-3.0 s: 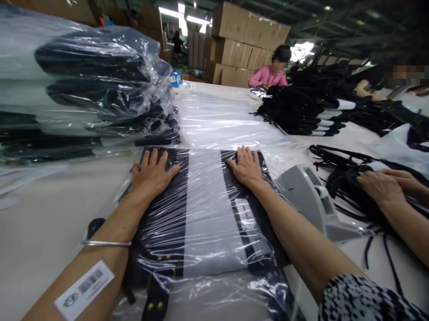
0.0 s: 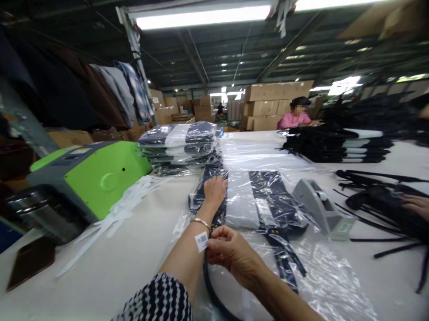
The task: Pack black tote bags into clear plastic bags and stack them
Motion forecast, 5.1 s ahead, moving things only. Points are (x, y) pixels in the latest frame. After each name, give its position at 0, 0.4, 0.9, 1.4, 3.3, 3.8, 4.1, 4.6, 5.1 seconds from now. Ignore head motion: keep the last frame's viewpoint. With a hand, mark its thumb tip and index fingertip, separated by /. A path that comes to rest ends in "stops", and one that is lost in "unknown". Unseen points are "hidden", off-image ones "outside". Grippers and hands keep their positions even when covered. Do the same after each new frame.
white barcode sticker: (201, 241) (213, 240) (264, 212) (246, 218) (215, 181) (220, 178) stops
left hand: (225, 180)/(222, 179) (236, 189)/(236, 184) (251, 203)/(252, 212) (248, 219)/(242, 228) unknown
right hand: (206, 242)/(213, 238) (220, 238)/(230, 234) (273, 214)/(280, 222) (268, 222)/(273, 223) (217, 180)/(219, 179) (225, 182)/(228, 175) (275, 216)/(282, 200) (259, 210)/(265, 196) (261, 205)/(268, 196)

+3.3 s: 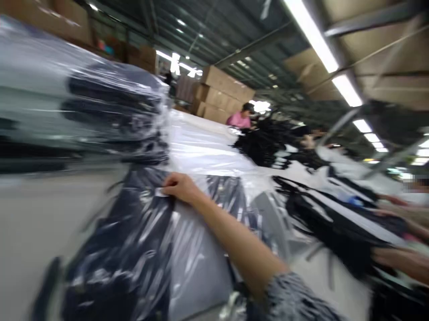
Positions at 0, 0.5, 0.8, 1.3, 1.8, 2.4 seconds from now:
black tote bag with white paper band: (184, 250) (184, 250) (184, 250) (184, 250) (184, 250) (199, 234)
clear plastic bag: (184, 254) (184, 254) (184, 254) (184, 254) (184, 254) (190, 280)
white barcode sticker: (161, 192) (175, 195) stops
right hand: (165, 191)/(168, 188) (193, 224)/(194, 196) (298, 311)/(282, 248) (258, 284)/(254, 236) (233, 234)/(238, 214) (225, 180)/(232, 173)

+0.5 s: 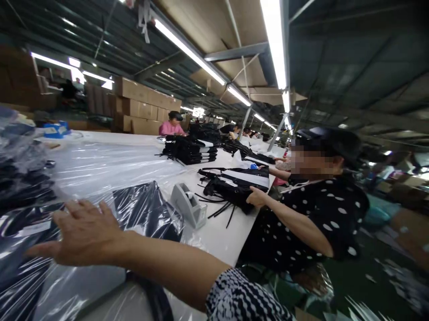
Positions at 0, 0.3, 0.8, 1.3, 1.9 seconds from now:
black tote bag with white paper band: (87, 267) (87, 267) (87, 267) (87, 267) (90, 253)
clear plastic bag: (97, 276) (97, 276) (97, 276) (97, 276) (98, 304)
right hand: (29, 242)/(50, 218) (144, 253)/(156, 221) (121, 256)/(136, 224) (136, 233)/(147, 215) (130, 191)/(142, 182)

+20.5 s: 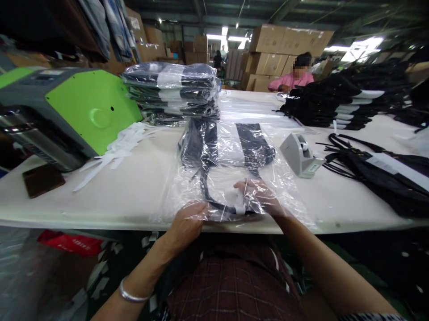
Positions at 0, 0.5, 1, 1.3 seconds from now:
left hand: (203, 215)/(209, 217) (237, 228)/(241, 214) (243, 220)/(244, 214) (232, 223)/(232, 204)
right hand: (237, 183)/(239, 189) (232, 188)/(235, 195) (231, 186)/(234, 193) (227, 175)/(225, 173)

